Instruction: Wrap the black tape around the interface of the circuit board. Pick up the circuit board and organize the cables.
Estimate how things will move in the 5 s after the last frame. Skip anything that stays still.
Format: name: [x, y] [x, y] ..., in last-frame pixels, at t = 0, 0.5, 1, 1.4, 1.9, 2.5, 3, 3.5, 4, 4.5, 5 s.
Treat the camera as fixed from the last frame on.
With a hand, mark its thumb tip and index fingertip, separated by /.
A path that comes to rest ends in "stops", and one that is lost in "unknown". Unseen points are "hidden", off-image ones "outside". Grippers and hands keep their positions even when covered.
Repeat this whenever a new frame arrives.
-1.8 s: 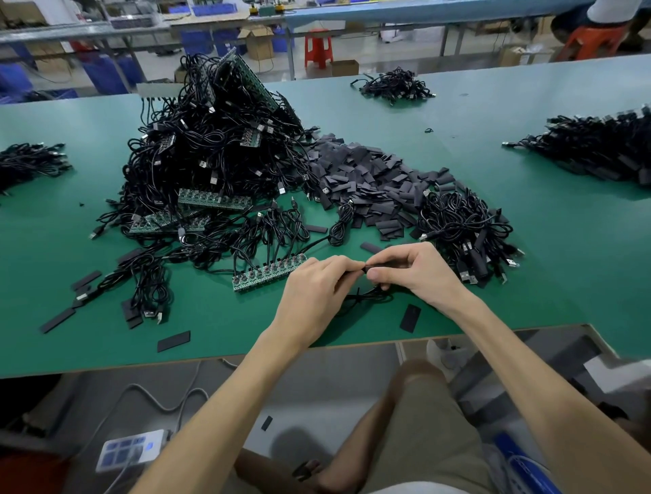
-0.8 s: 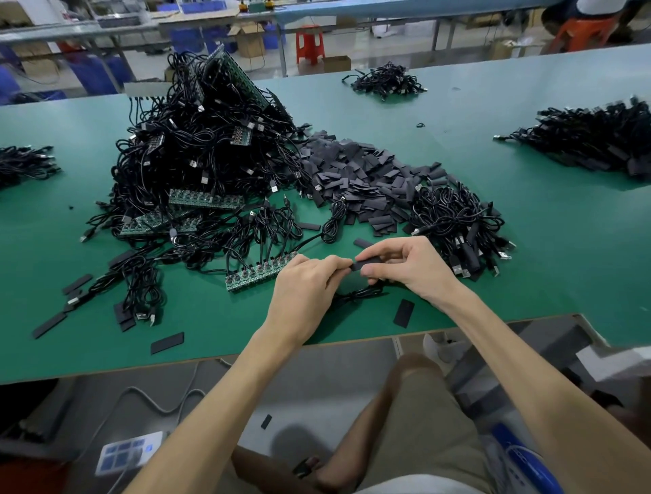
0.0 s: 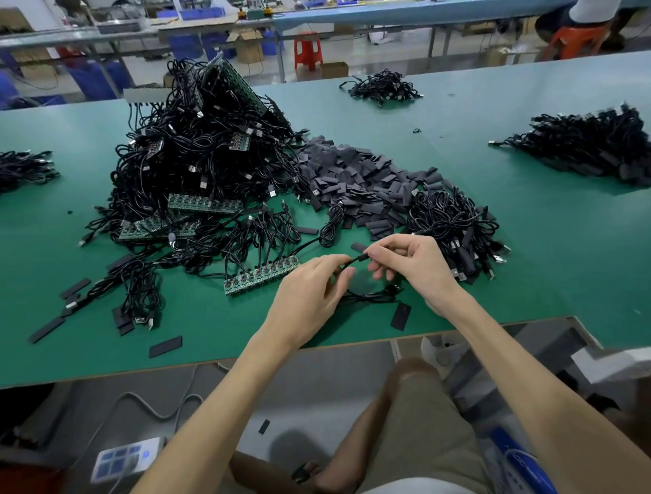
coiled black USB cable: [370, 294] [356, 278] [413, 195] hidden hidden hidden hidden hidden hidden hidden hidden
flat black sleeve: [374, 254] [372, 239] [433, 160] hidden hidden hidden hidden hidden hidden hidden hidden
green circuit board strip with cables: [261, 275] [261, 275] [261, 275] [261, 275] [281, 266] [347, 268] [343, 268] [329, 273] [215, 274] [223, 278] [235, 277]
coiled black USB cable: [332, 226] [332, 226] [332, 226] [332, 226] [332, 226] [351, 228] [352, 236] [348, 239] [335, 258] [359, 268] [356, 270]
left hand: [352, 271]/[348, 260] [343, 263]/[343, 254] [422, 186]/[417, 186] [353, 216]/[359, 205] [297, 267]/[287, 250] [348, 253]/[346, 254] [353, 262]/[347, 259] [339, 267]/[326, 268] [264, 262]/[261, 260] [276, 270]/[283, 246] [373, 273]/[361, 260]
right hand: [369, 252]/[367, 254] [383, 235]/[372, 249] [365, 247]/[363, 259] [367, 250]/[361, 256] [367, 252]/[362, 245] [359, 267]/[360, 259] [359, 267]/[364, 268] [362, 252]/[366, 260] [404, 226]/[401, 228] [415, 221]/[412, 224] [390, 230]/[390, 234]

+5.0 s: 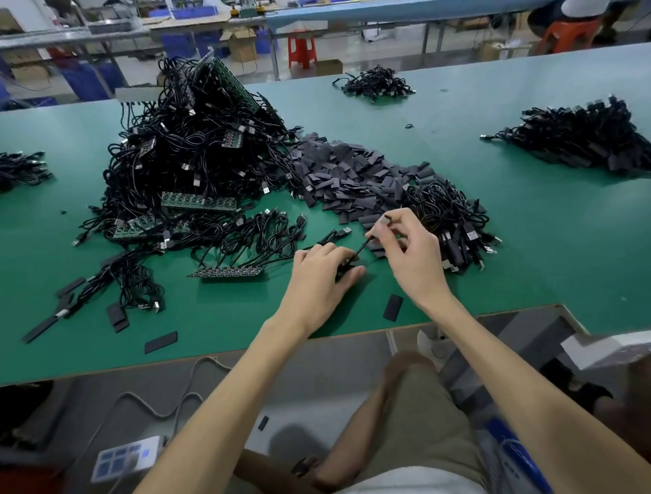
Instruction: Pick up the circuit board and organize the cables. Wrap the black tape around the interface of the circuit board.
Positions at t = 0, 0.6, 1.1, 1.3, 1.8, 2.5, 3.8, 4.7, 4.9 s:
coiled black USB cable: [348, 264] [270, 293] [249, 296] [249, 296] [252, 297] [249, 301] stops
flat black sleeve: hidden hidden hidden hidden [370, 237] [352, 259] stops
left hand: [364, 266]/[353, 254] [340, 245]/[341, 250] [319, 256]/[314, 268] [324, 258]/[318, 266] [330, 264]/[324, 270] [314, 261]/[318, 266] [310, 267]/[319, 267] stops
right hand: [380, 224]/[381, 228] [361, 250]/[357, 236] [379, 252]/[367, 228] [373, 249]/[364, 234] [373, 237]/[367, 229] [355, 264]/[348, 245] [357, 261]/[356, 253] stops

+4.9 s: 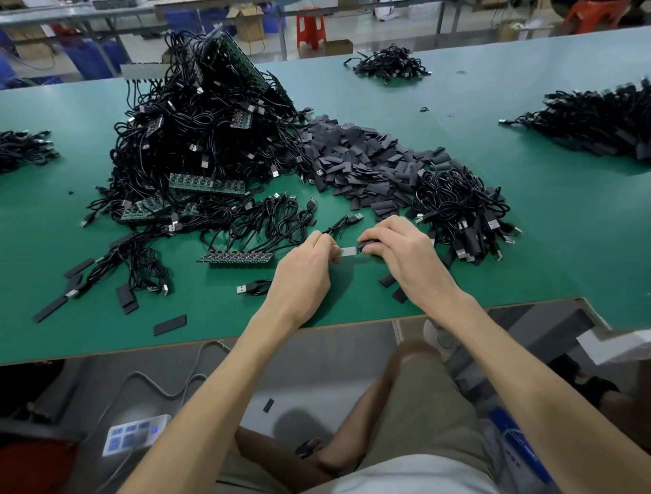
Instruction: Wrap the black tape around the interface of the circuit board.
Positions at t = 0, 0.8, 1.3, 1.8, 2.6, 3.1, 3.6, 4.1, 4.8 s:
coiled black USB cable: [258, 288] [258, 288] [257, 288] [260, 287] [263, 281] [262, 280] [265, 275] [266, 271] [268, 268]
left hand: [320, 256]/[334, 257] [327, 249]/[333, 254] [329, 251]/[334, 259] [340, 252]/[338, 248] [344, 257]/[342, 250] [336, 253]/[336, 249] stops
right hand: [371, 246]/[367, 239] [365, 251]/[364, 239] [358, 257]/[358, 246] [360, 254]/[361, 245] [359, 256]/[359, 248] [360, 254]/[362, 245] [358, 261]/[357, 251] stops

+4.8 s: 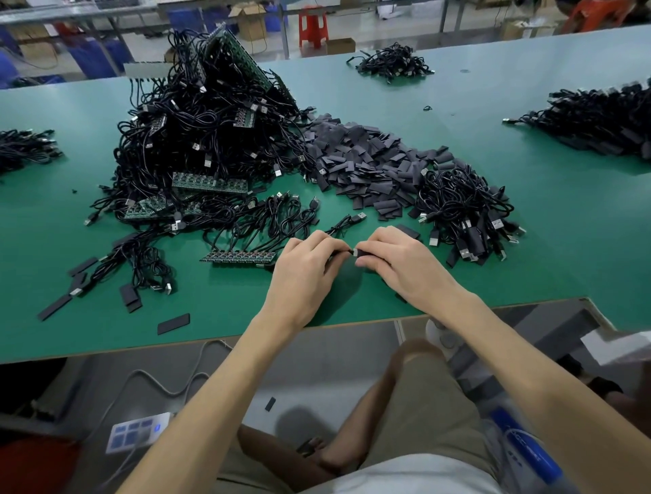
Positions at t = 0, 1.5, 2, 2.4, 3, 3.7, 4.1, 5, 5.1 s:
right hand: [360, 260]/[359, 251] [363, 252]/[363, 237] [363, 251]/[361, 239] [358, 258]/[359, 249] [360, 263]/[360, 251] [359, 261]/[362, 252] [359, 255]/[359, 245] stops

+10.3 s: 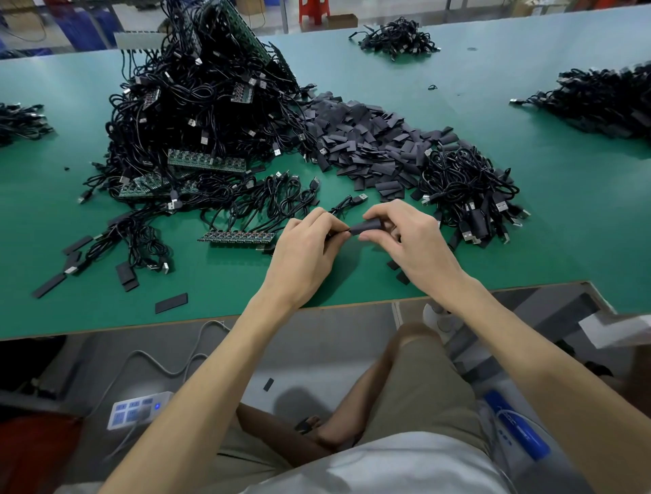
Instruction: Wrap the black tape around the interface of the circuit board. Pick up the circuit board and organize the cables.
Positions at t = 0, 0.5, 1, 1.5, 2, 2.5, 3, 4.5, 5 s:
green circuit board strip with cables: [237, 237] [237, 237] [237, 237] [237, 237] [237, 237] [237, 237] [260, 238] [352, 226] [353, 227]
coiled black USB cable: [271, 247] [271, 248] [271, 248] [337, 233] [321, 217] [453, 153] [479, 163] stops
flat black sleeve: [368, 226] [368, 230] [368, 228] [385, 215] hidden hidden hidden hidden hidden
left hand: [345, 231]/[340, 230] [345, 236]/[342, 234] [344, 235]/[344, 231] [347, 234]/[344, 225] [334, 214]/[325, 230] [444, 118]/[439, 147] [301, 218]/[298, 202] [362, 222]/[349, 230] [362, 222]/[351, 229]
right hand: [363, 233]/[370, 218] [363, 239]/[371, 225] [363, 235]/[370, 223] [374, 213]/[383, 221] [391, 193]/[393, 202] [370, 217]/[373, 222] [369, 220]/[371, 224] [370, 227]/[373, 229] [370, 226]/[374, 229]

